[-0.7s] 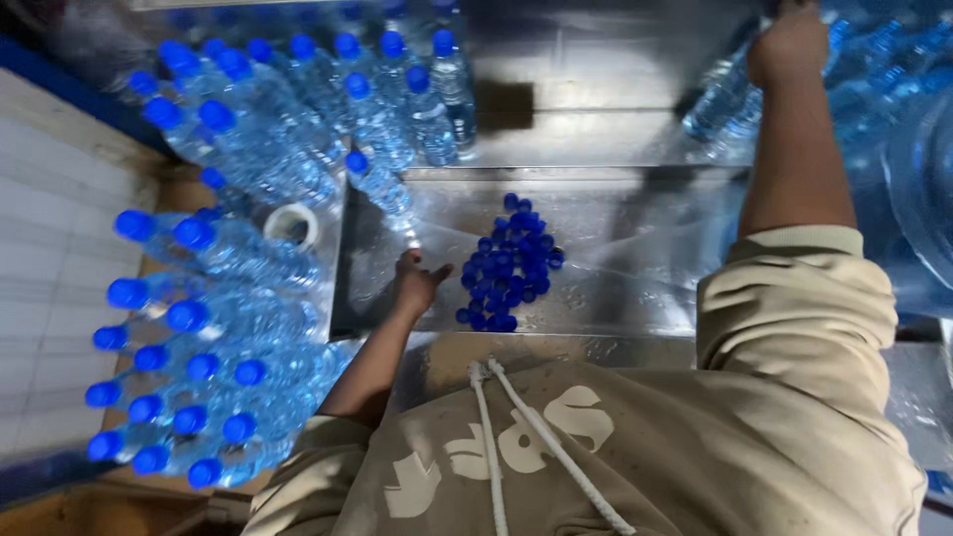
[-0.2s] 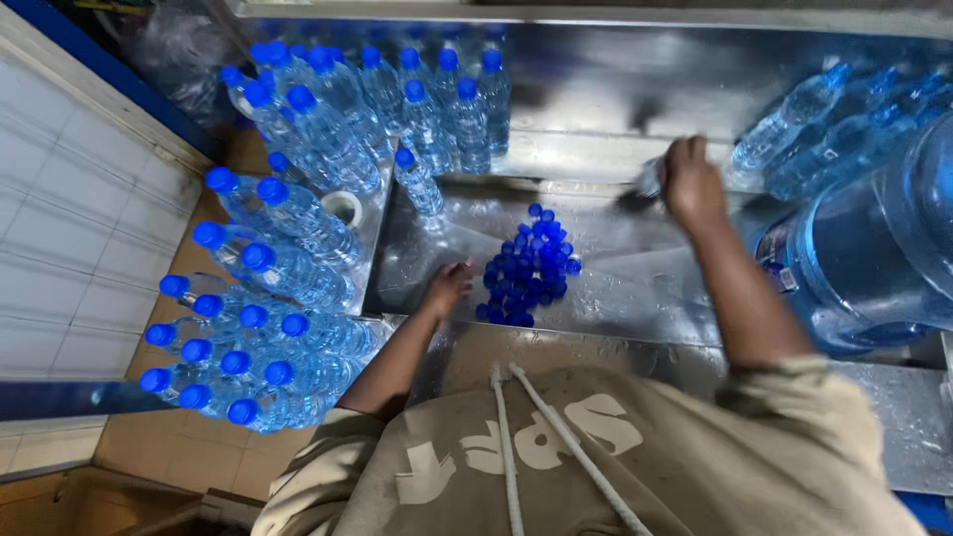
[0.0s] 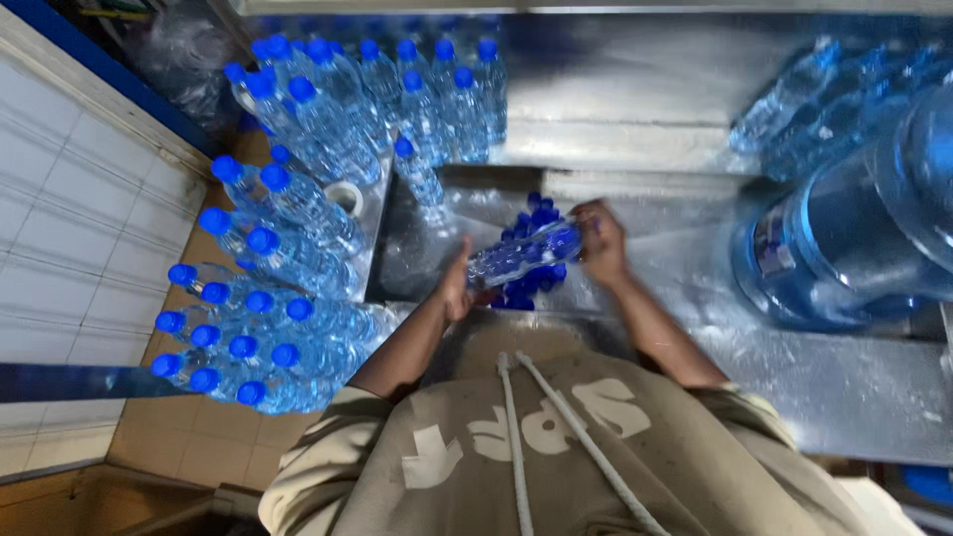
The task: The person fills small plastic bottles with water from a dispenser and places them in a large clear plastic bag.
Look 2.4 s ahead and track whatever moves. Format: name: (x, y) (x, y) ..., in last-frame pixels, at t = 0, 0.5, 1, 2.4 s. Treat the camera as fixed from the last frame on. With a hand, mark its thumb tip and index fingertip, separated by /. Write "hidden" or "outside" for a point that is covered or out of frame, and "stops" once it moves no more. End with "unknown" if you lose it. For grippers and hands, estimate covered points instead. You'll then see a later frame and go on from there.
small clear plastic bottle with blue cap: (523, 253) (493, 269) (501, 263) (471, 239)
left hand: (461, 235)/(472, 256) (440, 253)/(446, 270) (444, 251)/(448, 252) (472, 270)/(447, 235)
right hand: (587, 207)/(582, 212) (555, 256)/(556, 254) (575, 263)/(575, 245) (472, 240)/(486, 220)

